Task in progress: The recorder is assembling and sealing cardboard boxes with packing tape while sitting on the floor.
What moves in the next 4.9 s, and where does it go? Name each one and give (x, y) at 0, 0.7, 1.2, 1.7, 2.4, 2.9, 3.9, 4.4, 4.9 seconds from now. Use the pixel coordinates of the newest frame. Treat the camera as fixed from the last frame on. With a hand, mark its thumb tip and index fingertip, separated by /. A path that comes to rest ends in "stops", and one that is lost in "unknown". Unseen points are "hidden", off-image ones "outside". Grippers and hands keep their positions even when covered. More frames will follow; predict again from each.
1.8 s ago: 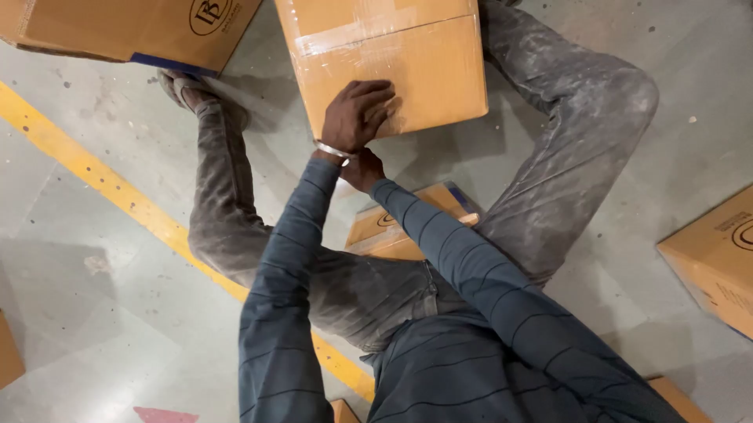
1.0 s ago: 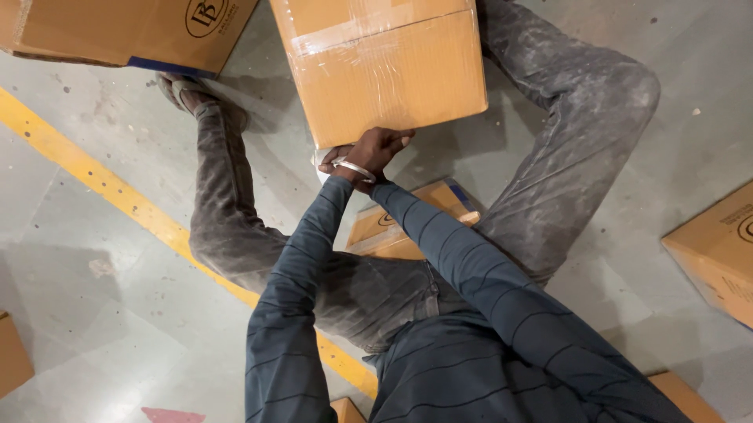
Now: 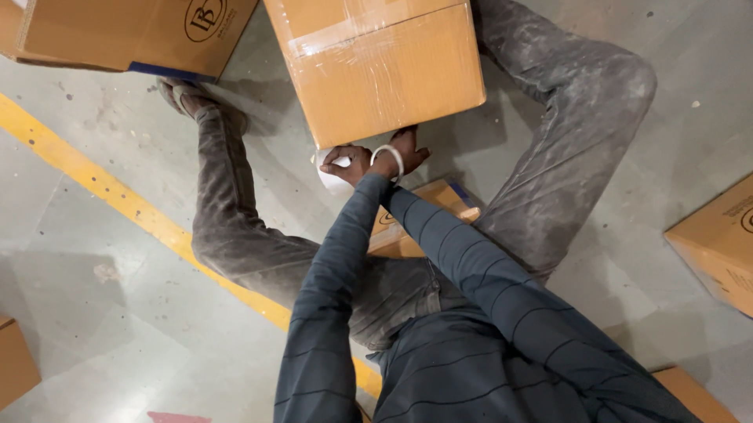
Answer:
taped brown cardboard box: (376, 59) (390, 64) (342, 62) (332, 62) (312, 74) stops
roll of clear packing tape: (335, 170) (345, 179) (364, 184) (373, 174) (367, 167) (363, 136) (352, 47) (356, 57) (360, 50)
left hand: (431, 149)/(421, 119) (366, 58)/(347, 33) (292, 80)/(263, 60) (291, 90)/(270, 108) (349, 162)/(346, 152) (378, 137)/(373, 134) (409, 166)/(407, 149) (309, 145)/(309, 134) (377, 146)/(369, 166)
right hand: (322, 168)/(327, 165) (331, 178)/(338, 172) (351, 186)/(355, 181) (355, 174)/(361, 166) (362, 175)/(357, 157) (372, 153)/(381, 141) (327, 80)/(331, 81) stops

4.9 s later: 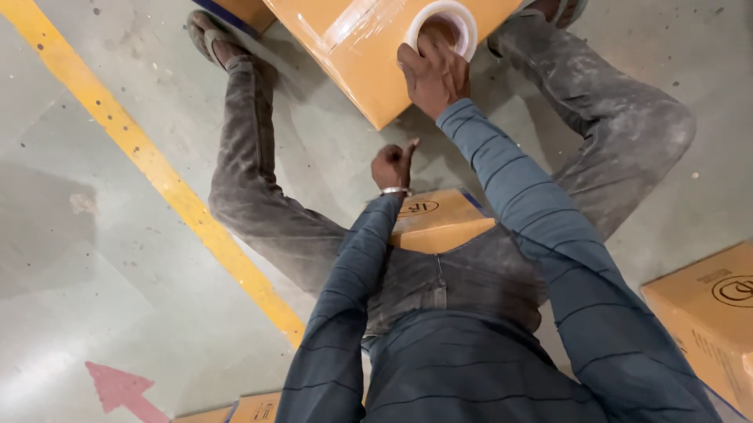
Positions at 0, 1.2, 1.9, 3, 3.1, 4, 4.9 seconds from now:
taped brown cardboard box: (382, 41) (382, 38) (400, 19) (342, 63) (334, 64) (328, 90) (338, 119)
roll of clear packing tape: (442, 34) (438, 35) (443, 47) (429, 42) (427, 56) (426, 8) (414, 16)
left hand: (413, 136)/(398, 154) (360, 107)/(328, 97) (298, 26)/(301, 18) (318, 146)/(271, 125) (332, 124)/(297, 102) outside outside/(316, 10)
right hand: (401, 59)/(406, 58) (400, 65)/(403, 59) (411, 72)/(412, 67) (414, 68)/(418, 65) (421, 52)/(421, 55) (422, 40)/outside outside

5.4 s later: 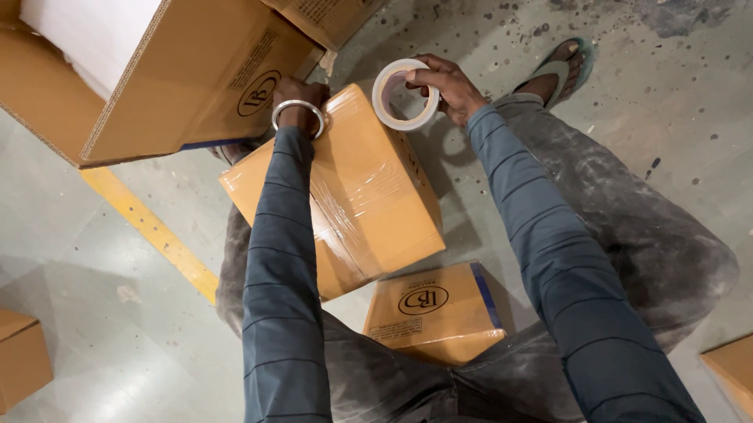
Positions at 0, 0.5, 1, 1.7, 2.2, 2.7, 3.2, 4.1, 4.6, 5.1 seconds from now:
taped brown cardboard box: (338, 192) (340, 191) (343, 193) (354, 183) (356, 182) (358, 179) (353, 183) (344, 182) (347, 182) (346, 216)
roll of clear packing tape: (406, 94) (409, 96) (408, 90) (463, 235) (461, 238) (454, 242) (439, 256) (437, 250) (408, 78) (336, 95)
left hand: (320, 89)/(310, 94) (326, 69)/(317, 64) (394, 67)/(376, 87) (366, 50)/(350, 79) (367, 46)/(355, 78) (365, 45)/(353, 79) (367, 71)/(350, 84) (289, 160)/(246, 145) (305, 236)/(290, 249) (303, 87)/(305, 112)
right hand: (410, 76)/(403, 65) (413, 77)/(408, 68) (411, 78)/(406, 65) (474, 225)/(474, 196) (473, 231)/(471, 204) (463, 235)/(463, 208) (440, 245)/(450, 215) (445, 241)/(457, 225) (412, 76)/(413, 64) (343, 99)/(342, 65)

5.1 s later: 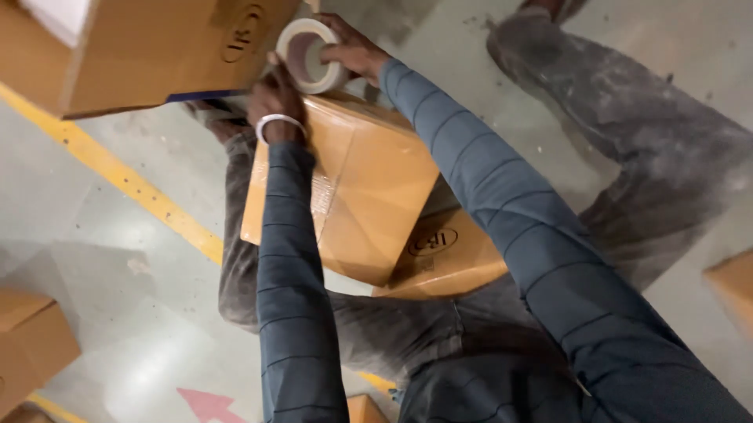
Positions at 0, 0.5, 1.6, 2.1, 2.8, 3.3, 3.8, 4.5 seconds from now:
taped brown cardboard box: (345, 188) (343, 180) (340, 179) (331, 177) (348, 160) (340, 199) (342, 196) (343, 188)
roll of clear packing tape: (312, 55) (470, 135) (457, 185) (456, 178) (403, 41) (285, 73) (356, 93) (465, 145)
left hand: (273, 54)/(282, 81) (268, 49)/(286, 79) (296, 42)/(290, 68) (475, 164)/(438, 162) (317, 235)/(306, 230) (265, 75)/(256, 81) (258, 70)/(276, 98) (259, 62)/(275, 95)
right hand: (320, 59)/(312, 18) (479, 125)/(468, 106) (458, 174)/(457, 146) (465, 157)/(465, 135) (413, 44)/(423, 24) (290, 76)/(287, 37) (363, 85)/(360, 59) (470, 134)/(458, 125)

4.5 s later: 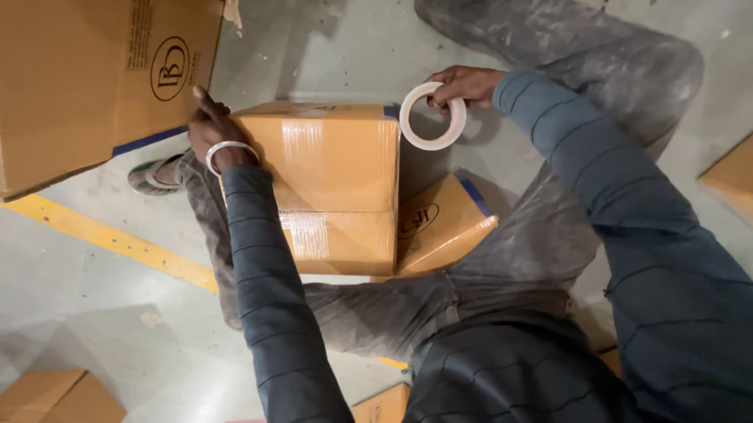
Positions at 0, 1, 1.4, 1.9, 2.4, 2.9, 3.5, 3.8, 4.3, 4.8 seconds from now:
taped brown cardboard box: (320, 190) (319, 187) (305, 193) (306, 168) (299, 198) (307, 211) (291, 208) (291, 204) (292, 214) (288, 199)
roll of clear packing tape: (433, 115) (428, 139) (422, 139) (425, 114) (228, 85) (224, 115) (332, 114) (394, 146) (396, 176) (397, 169)
left hand: (196, 87)/(227, 115) (196, 75)/(220, 105) (387, 109)/(353, 126) (249, 181)/(193, 167) (321, 285)/(317, 286) (169, 150)/(168, 150) (158, 139)/(203, 149) (164, 140)/(202, 144) (166, 141)/(200, 153) (389, 145)/(374, 140)
right hand: (434, 103)/(421, 96) (423, 129)/(414, 113) (415, 122)/(422, 102) (434, 102)/(439, 88) (231, 84)/(225, 60) (228, 111)/(217, 77) (331, 102)/(321, 81) (393, 135)/(379, 114) (393, 172)/(378, 146) (395, 154)/(384, 125)

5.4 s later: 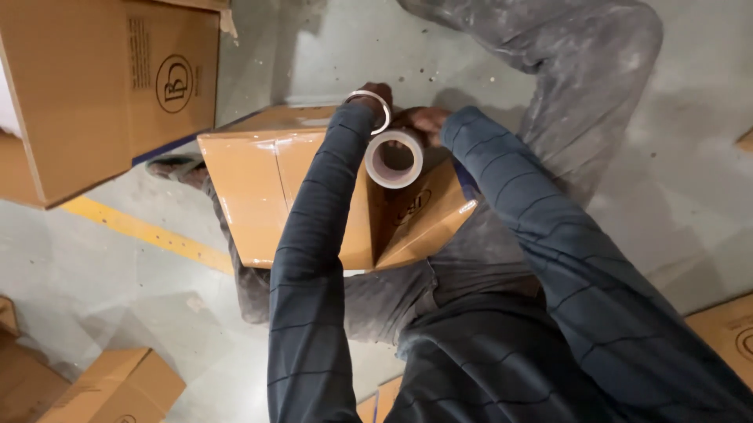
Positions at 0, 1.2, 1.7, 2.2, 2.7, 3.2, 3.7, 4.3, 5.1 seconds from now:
taped brown cardboard box: (288, 188) (282, 182) (283, 184) (281, 193) (294, 211) (297, 180) (287, 183) (298, 65) outside
roll of clear packing tape: (394, 159) (396, 169) (394, 171) (428, 136) (390, 190) (474, 136) (446, 148) (441, 147) (459, 132)
left hand: (383, 102)/(380, 98) (375, 125)/(371, 125) (375, 124)/(374, 120) (370, 93)/(379, 80) (324, 104)/(316, 100) (253, 169)/(193, 170) (276, 197)/(211, 224) (298, 108)/(213, 119) (416, 147)/(410, 69)
right hand: (395, 119)/(385, 124) (386, 139)/(377, 140) (397, 149)/(386, 143) (426, 108)/(430, 111) (389, 167)/(390, 167) (488, 117)/(485, 110) (466, 132)/(461, 120) (467, 137)/(464, 123) (478, 140)/(471, 129)

